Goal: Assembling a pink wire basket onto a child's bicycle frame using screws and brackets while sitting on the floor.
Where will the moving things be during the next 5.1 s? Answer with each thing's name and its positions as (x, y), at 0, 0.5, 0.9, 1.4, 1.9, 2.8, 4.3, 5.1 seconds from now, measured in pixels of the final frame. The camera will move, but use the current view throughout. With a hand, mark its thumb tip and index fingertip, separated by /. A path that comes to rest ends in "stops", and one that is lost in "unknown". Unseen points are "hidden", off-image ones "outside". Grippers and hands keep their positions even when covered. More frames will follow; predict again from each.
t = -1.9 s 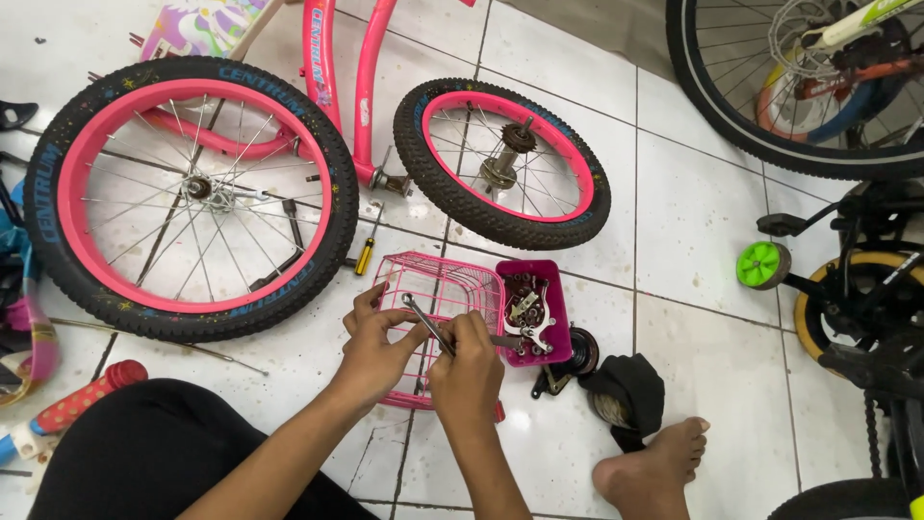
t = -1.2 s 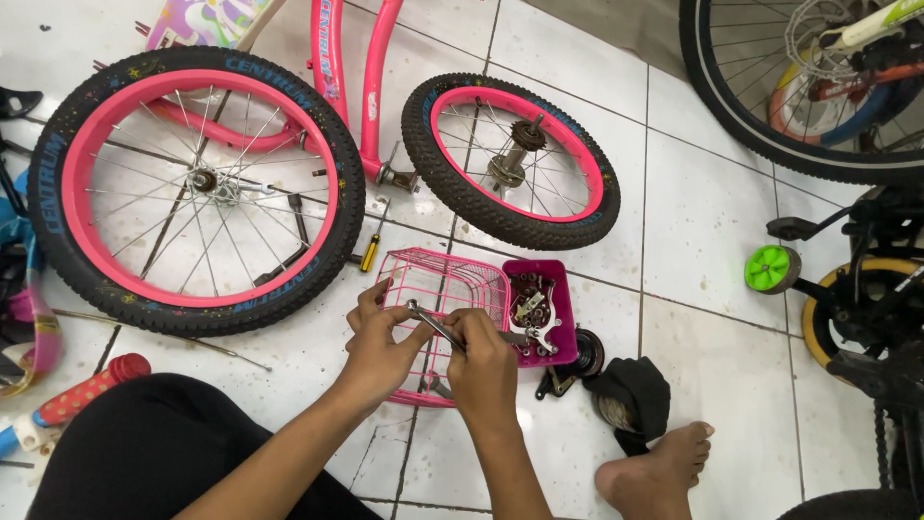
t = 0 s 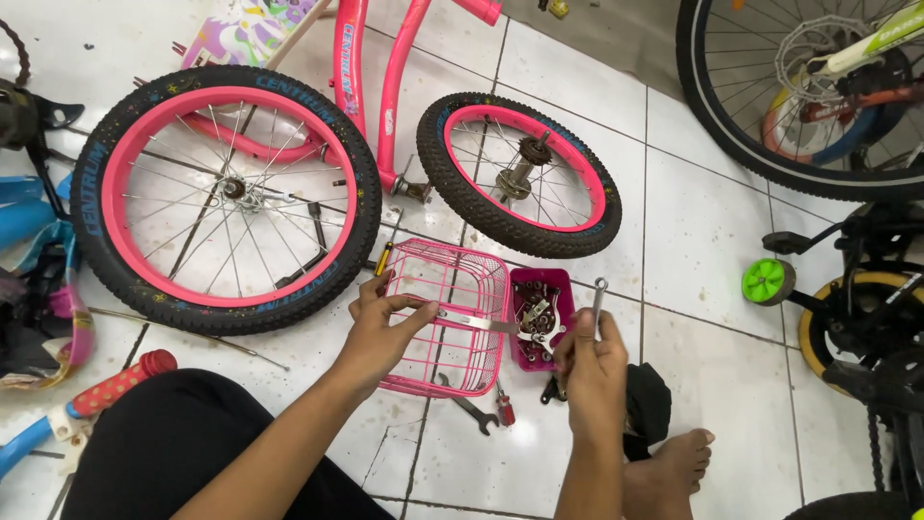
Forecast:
small silver wrench: (596, 309) (542, 336) (534, 326) (581, 344) (461, 318) (453, 316) (446, 314) (454, 313)
right hand: (591, 313)/(568, 323) (487, 340)/(499, 320) (487, 326)/(494, 319) (556, 334)/(524, 337) (436, 328)/(440, 306) (437, 322)/(440, 311) (439, 317)/(443, 309) (442, 325)/(445, 304)

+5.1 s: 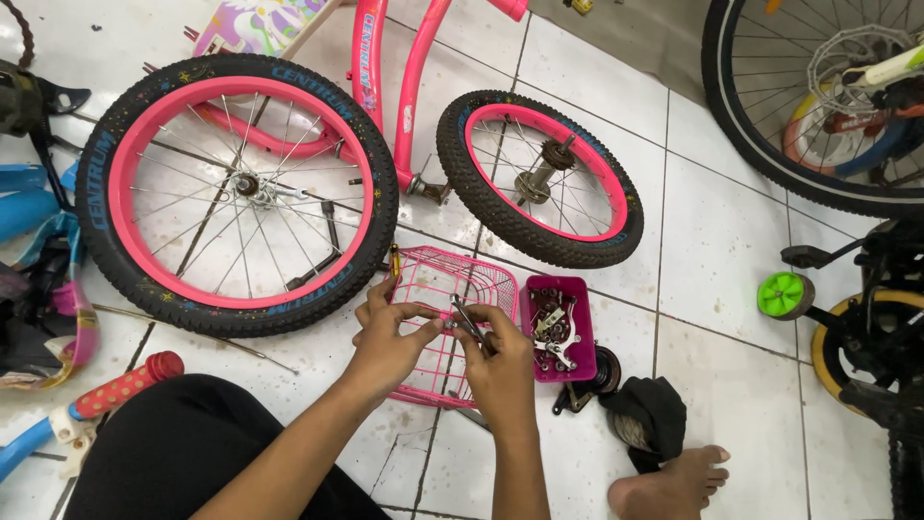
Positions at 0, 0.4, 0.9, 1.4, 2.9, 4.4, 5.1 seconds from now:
pink wire basket with metal bracket: (452, 324) (451, 325) (452, 326) (449, 325) (441, 325) (447, 328) (447, 345)
small silver wrench: (471, 325) (466, 327) (464, 323) (569, 344) (505, 367) (497, 389) (497, 377)
left hand: (441, 326)/(439, 323) (444, 327)/(440, 329) (448, 323)/(441, 321) (441, 321)/(437, 321) (429, 310)/(429, 316) (388, 327)/(394, 309) (374, 323)/(386, 314)
right hand: (458, 336)/(461, 315) (452, 337)/(456, 319) (456, 329)/(457, 321) (549, 353)/(534, 330) (512, 328)/(488, 327) (466, 393)/(489, 391) (470, 360)/(459, 361)

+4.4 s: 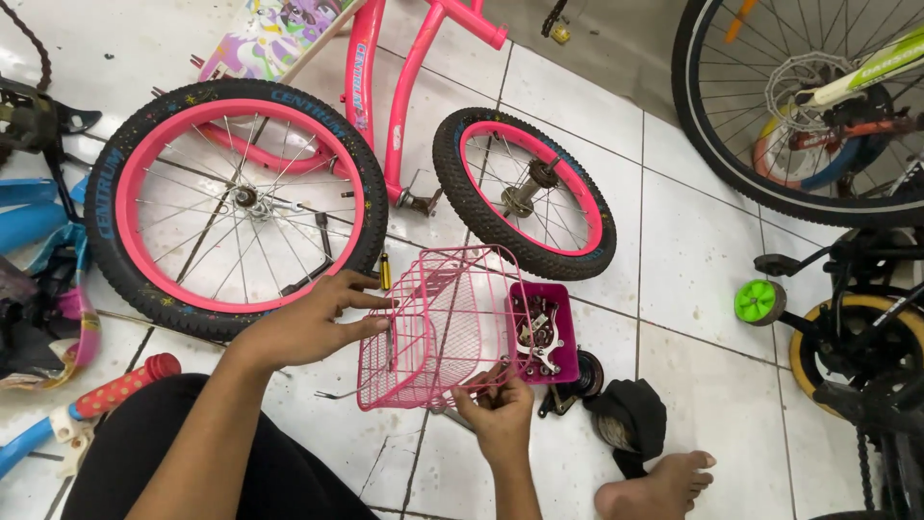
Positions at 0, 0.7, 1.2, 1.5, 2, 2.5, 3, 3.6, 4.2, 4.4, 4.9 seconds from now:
pink wire basket with metal bracket: (440, 329) (440, 346) (438, 346) (437, 349) (434, 342) (435, 340) (438, 346) (443, 350) (447, 356) (441, 360) (440, 355)
small silver wrench: (488, 384) (486, 370) (486, 352) (487, 341) (501, 363) (490, 350) stops
short red-handled screwdriver: (503, 418) (503, 418) (503, 418) (506, 416) (509, 414) (512, 412) (461, 345) (445, 343) (434, 355) (433, 360) (439, 346)
right hand: (458, 393)/(481, 391) (463, 361)/(452, 362) (402, 324)/(400, 318) (471, 351)/(469, 345) (486, 381)/(489, 358) (508, 432)/(513, 414) (445, 367)/(445, 339) (421, 365)/(417, 346) (423, 365)/(412, 353) (424, 375)/(407, 357) (428, 351)/(429, 339)

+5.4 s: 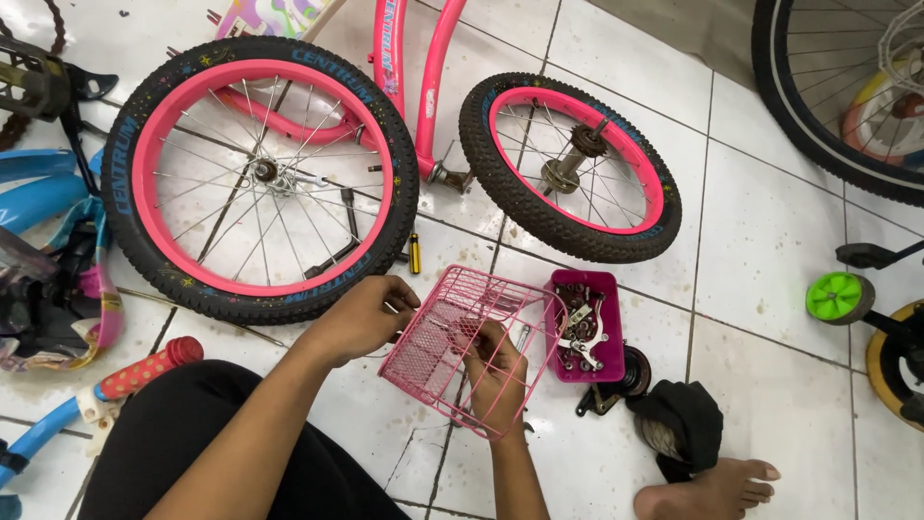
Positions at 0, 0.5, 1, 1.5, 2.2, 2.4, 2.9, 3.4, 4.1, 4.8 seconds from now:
pink wire basket with metal bracket: (469, 347) (468, 346) (468, 343) (467, 336) (469, 329) stops
short red-handled screwdriver: (468, 339) (468, 341) (465, 342) (459, 343) (466, 329) (465, 328) (468, 328) (465, 330) (462, 328) (462, 322)
left hand: (407, 321)/(415, 310) (410, 320)/(417, 312) (408, 314)/(418, 309) (411, 310)/(418, 303) (415, 305)/(417, 293) stops
right hand: (456, 342)/(459, 328) (454, 347)/(458, 330) (450, 351)/(455, 335) (449, 352)/(450, 341) (450, 334)/(450, 327) (454, 331)/(449, 325) (449, 338)/(455, 326) (445, 332)/(453, 307) (463, 327)/(443, 326) (447, 309)/(435, 315)

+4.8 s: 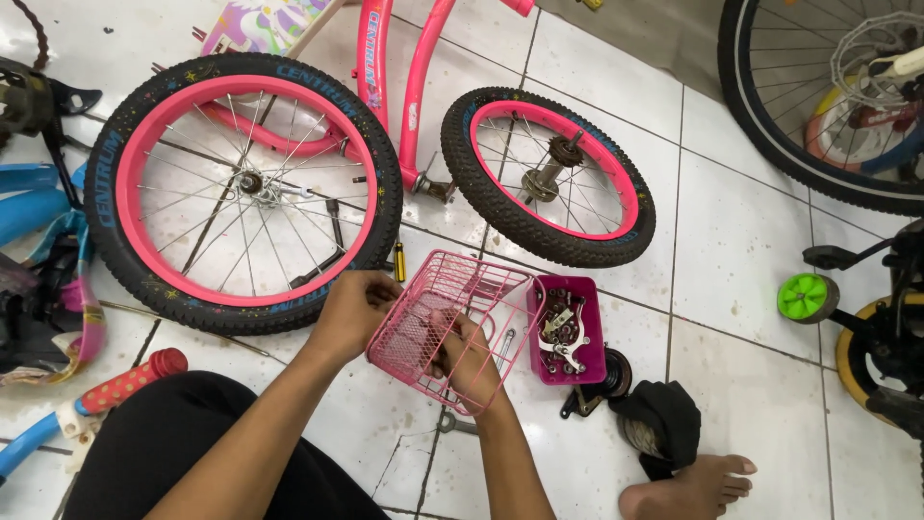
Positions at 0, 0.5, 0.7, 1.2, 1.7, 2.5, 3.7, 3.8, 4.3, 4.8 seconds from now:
right hand: (432, 314)/(420, 321) (428, 327)/(430, 327) (441, 322)/(429, 327) (421, 338)/(421, 316) (414, 335)/(426, 300) (429, 328)/(419, 341) (422, 336)/(423, 316) (425, 340)/(429, 319) (416, 337)/(421, 327) (426, 343)/(433, 317)

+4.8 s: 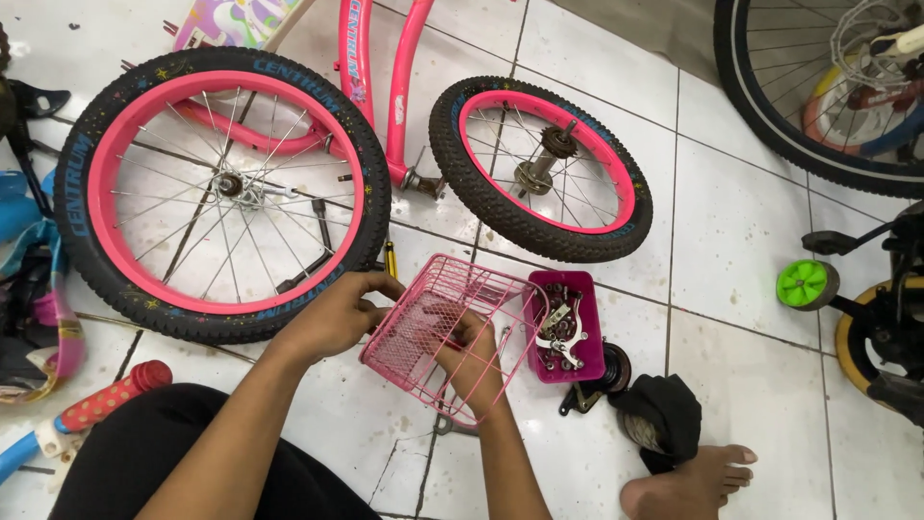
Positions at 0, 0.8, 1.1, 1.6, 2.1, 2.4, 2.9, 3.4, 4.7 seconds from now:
pink wire basket with metal bracket: (450, 335) (454, 336) (447, 318) (470, 316) (470, 345) (462, 360) (445, 353) (437, 345) (435, 352)
short red-handled screwdriver: (446, 339) (439, 329) (473, 347) (565, 335) (573, 329) (575, 329) (578, 329) (489, 363) (461, 343)
left hand: (386, 314)/(404, 301) (393, 309)/(407, 304) (381, 307)/(395, 287) (401, 318)/(411, 297) (434, 337)/(437, 286) (445, 375)/(440, 302) (429, 361)/(434, 300) (423, 339)/(431, 292) (431, 318)/(430, 291)
right hand: (419, 342)/(425, 315) (411, 324)/(413, 304) (484, 329)/(476, 342) (549, 326)/(541, 318) (570, 330)/(556, 319) (546, 325)/(539, 335) (588, 316)/(563, 320) (458, 375)/(487, 385) (465, 336)/(451, 347)

